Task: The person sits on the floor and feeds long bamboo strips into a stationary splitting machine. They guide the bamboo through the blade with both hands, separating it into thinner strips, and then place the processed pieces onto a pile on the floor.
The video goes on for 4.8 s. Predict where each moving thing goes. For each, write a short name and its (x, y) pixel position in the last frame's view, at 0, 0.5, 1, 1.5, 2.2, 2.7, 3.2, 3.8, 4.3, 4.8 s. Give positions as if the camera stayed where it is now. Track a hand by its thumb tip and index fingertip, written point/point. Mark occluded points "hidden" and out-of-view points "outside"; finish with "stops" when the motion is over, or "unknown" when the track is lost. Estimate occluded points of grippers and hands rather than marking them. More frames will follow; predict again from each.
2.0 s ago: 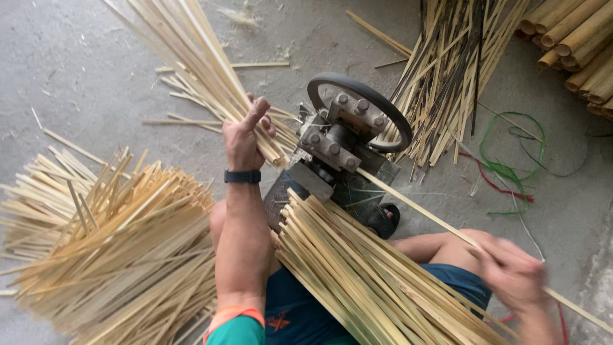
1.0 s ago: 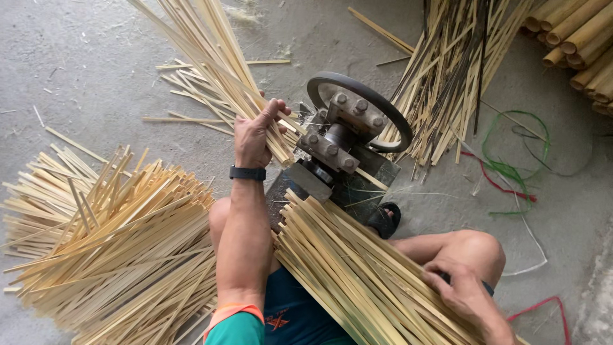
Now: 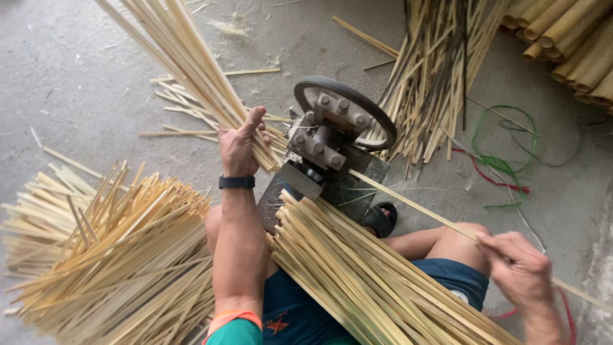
bunch of thin pale bamboo strips: (196, 75) (201, 75) (201, 79) (19, 195) (49, 297) hidden hidden hidden hidden hidden
large bundle of long bamboo strips: (369, 283) (369, 283) (369, 283) (369, 283) (369, 283) (331, 267) (334, 278) (357, 280) (383, 289) (388, 286)
long bamboo strip: (474, 238) (347, 171) (196, 79) hidden hidden hidden hidden hidden hidden hidden
left hand: (255, 111)/(244, 103) (259, 110)/(251, 105) (250, 104)/(246, 101) (116, 169)/(116, 172) (66, 247)/(94, 244) (233, 265)/(219, 263) (310, 271)/(329, 257) (291, 267)/(309, 255) (268, 196)/(239, 177) (268, 200)/(265, 187)
right hand: (462, 239)/(461, 228) (430, 265)/(433, 249) (419, 270)/(418, 272) (413, 264)/(412, 260) (408, 256)/(407, 253) (403, 247)/(397, 247) (371, 291)/(354, 263) (361, 304)/(372, 240) (379, 296)/(376, 256) (462, 268)/(461, 245)

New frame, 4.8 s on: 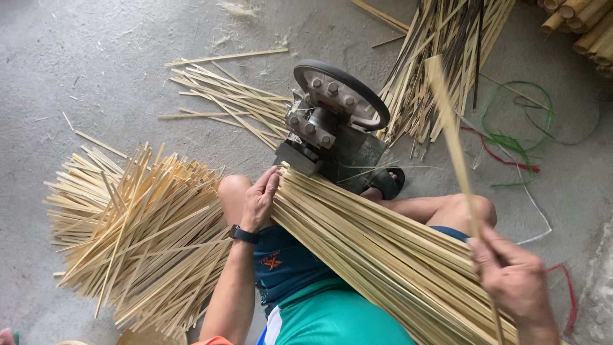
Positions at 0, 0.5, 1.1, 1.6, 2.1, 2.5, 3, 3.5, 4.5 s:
long bamboo strip: (467, 196) (474, 232) (291, 111) (159, 47) (186, 51) (210, 51) (223, 46) hidden hidden
long bamboo strip: hidden hidden hidden hidden (448, 239) (467, 230) (439, 207) (185, 48) hidden
left hand: (277, 178)/(275, 166) (276, 165)/(269, 155) (260, 86)/(268, 87) (231, 78)/(239, 76) (224, 95)/(234, 91) (244, 95)/(250, 102) (259, 90)/(262, 95) (253, 83)/(265, 87) (262, 83)/(273, 95)
right hand: (471, 244)/(472, 221) (452, 220)/(452, 210) (415, 221)/(417, 211) (431, 230)/(429, 226) (446, 241)/(447, 236) (458, 228)/(460, 222) (411, 199)/(413, 184) (439, 233)/(439, 225) (418, 226)/(416, 221)

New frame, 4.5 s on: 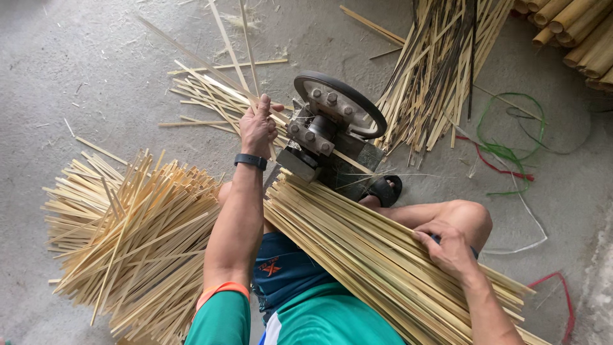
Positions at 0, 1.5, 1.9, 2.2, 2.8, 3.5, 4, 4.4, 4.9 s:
second bunch of thin pale bamboo strips: (239, 62) (211, 70) (224, 72) (242, 72) (210, 69) (241, 72) (212, 69) (240, 70) (223, 72)
long bamboo strip: hidden (464, 233) (418, 199) (259, 101) hidden hidden hidden hidden hidden
long bamboo strip: hidden hidden hidden hidden (448, 222) (188, 58) hidden hidden hidden
long bamboo strip: hidden hidden hidden hidden hidden hidden (452, 228) (346, 157) (165, 56)
left hand: (264, 96)/(274, 106) (237, 92)/(248, 94) (256, 99)/(259, 104) (266, 96)/(270, 106) (233, 93)/(247, 100) (260, 93)/(267, 102) (233, 93)/(246, 101) (266, 96)/(269, 102) (247, 92)/(252, 99)
right hand: (416, 236)/(414, 231) (463, 235)/(461, 228) (426, 208)/(428, 199) (418, 234)/(418, 230) (430, 218)/(432, 207) (427, 240)/(425, 234) (451, 224)/(449, 219) (425, 219)/(427, 204) (436, 246)/(437, 228)

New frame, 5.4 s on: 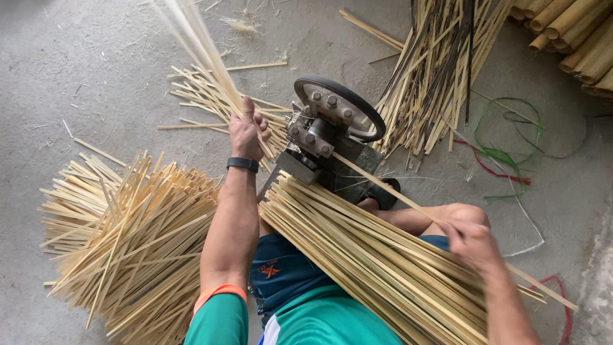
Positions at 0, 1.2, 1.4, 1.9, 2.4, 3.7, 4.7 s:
second bunch of thin pale bamboo strips: (218, 75) (233, 69) (232, 66) (187, 68) (227, 64) (226, 71) (231, 70)
long bamboo strip: (455, 232) (191, 62) (188, 52) hidden hidden hidden hidden
long bamboo strip: hidden (452, 243) (462, 246) (430, 215) (183, 49) hidden hidden
long bamboo strip: hidden hidden hidden hidden (453, 241) (175, 58) hidden
long bamboo strip: hidden hidden hidden hidden hidden (476, 241) (185, 58)
left hand: (245, 99)/(250, 107) (257, 91)/(259, 100) (258, 88)/(260, 96) (208, 79)/(216, 80) (245, 78)/(252, 87) (248, 91)/(258, 104) (251, 89)/(261, 103)
right hand: (441, 224)/(439, 222) (444, 237)/(443, 231) (447, 233)/(446, 228) (421, 213)/(420, 202) (443, 234)/(442, 228) (471, 235)/(469, 229) (433, 237)/(429, 233)

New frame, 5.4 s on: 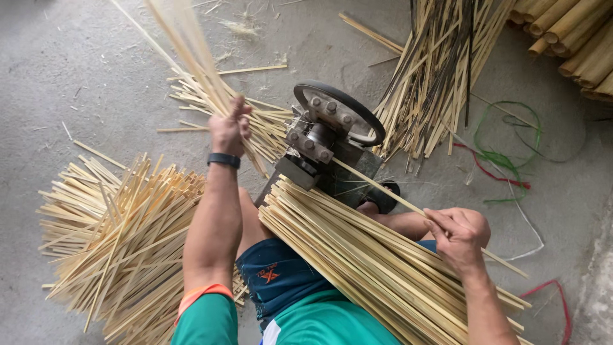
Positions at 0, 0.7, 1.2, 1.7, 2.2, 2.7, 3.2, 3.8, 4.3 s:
second bunch of thin pale bamboo strips: (209, 77) (221, 80) (219, 83) (234, 81) (204, 83) (228, 84) (206, 83) (218, 84) (231, 84)
long bamboo strip: (431, 218) (175, 63) hidden hidden hidden hidden hidden hidden hidden
long bamboo strip: hidden (454, 254) (447, 233) (253, 103) hidden hidden hidden hidden hidden
long bamboo strip: hidden hidden hidden hidden (464, 239) (339, 164) hidden hidden hidden
long bamboo strip: hidden hidden hidden hidden hidden hidden (456, 245) (468, 240) (301, 140)
left hand: (238, 98)/(239, 104) (241, 94)/(247, 102) (246, 105)/(250, 112) (260, 100)/(264, 105) (225, 91)/(229, 99) (260, 104)/(260, 105) (223, 93)/(229, 98) (255, 113)/(253, 111) (266, 110)/(263, 109)
right hand: (427, 222)/(427, 211) (444, 251)/(441, 245) (427, 225)/(429, 217) (415, 246)/(415, 243) (460, 239)/(460, 230) (416, 240)/(418, 230) (468, 246)/(463, 240) (464, 242)/(468, 233) (417, 249)/(420, 241)

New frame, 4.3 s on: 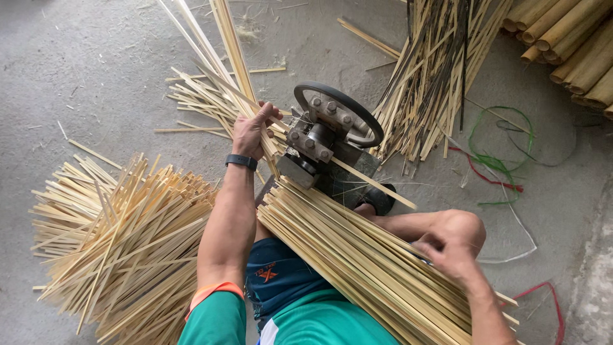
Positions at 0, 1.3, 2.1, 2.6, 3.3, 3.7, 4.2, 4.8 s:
second bunch of thin pale bamboo strips: (233, 79) (230, 79) (230, 81) (219, 78) (209, 80) (217, 82) (235, 80) (214, 83)
long bamboo strip: hidden (454, 234) (186, 65) hidden hidden hidden hidden hidden
long bamboo strip: hidden hidden (459, 246) (421, 212) (165, 56) hidden hidden hidden
long bamboo strip: hidden hidden hidden hidden (459, 246) (435, 221) (199, 64) hidden
left hand: (268, 105)/(265, 104) (267, 106)/(261, 103) (256, 100)/(259, 103) (252, 100)/(253, 103) (235, 93)/(241, 97) (253, 105)/(248, 104) (270, 102)/(274, 104) (248, 99)/(250, 101)
right hand: (415, 246)/(418, 238) (446, 234)/(449, 224) (465, 248)/(464, 243) (434, 223)/(435, 215) (465, 252)/(467, 247) (432, 223)/(433, 217) (413, 247)/(413, 242) (476, 236)/(478, 236)

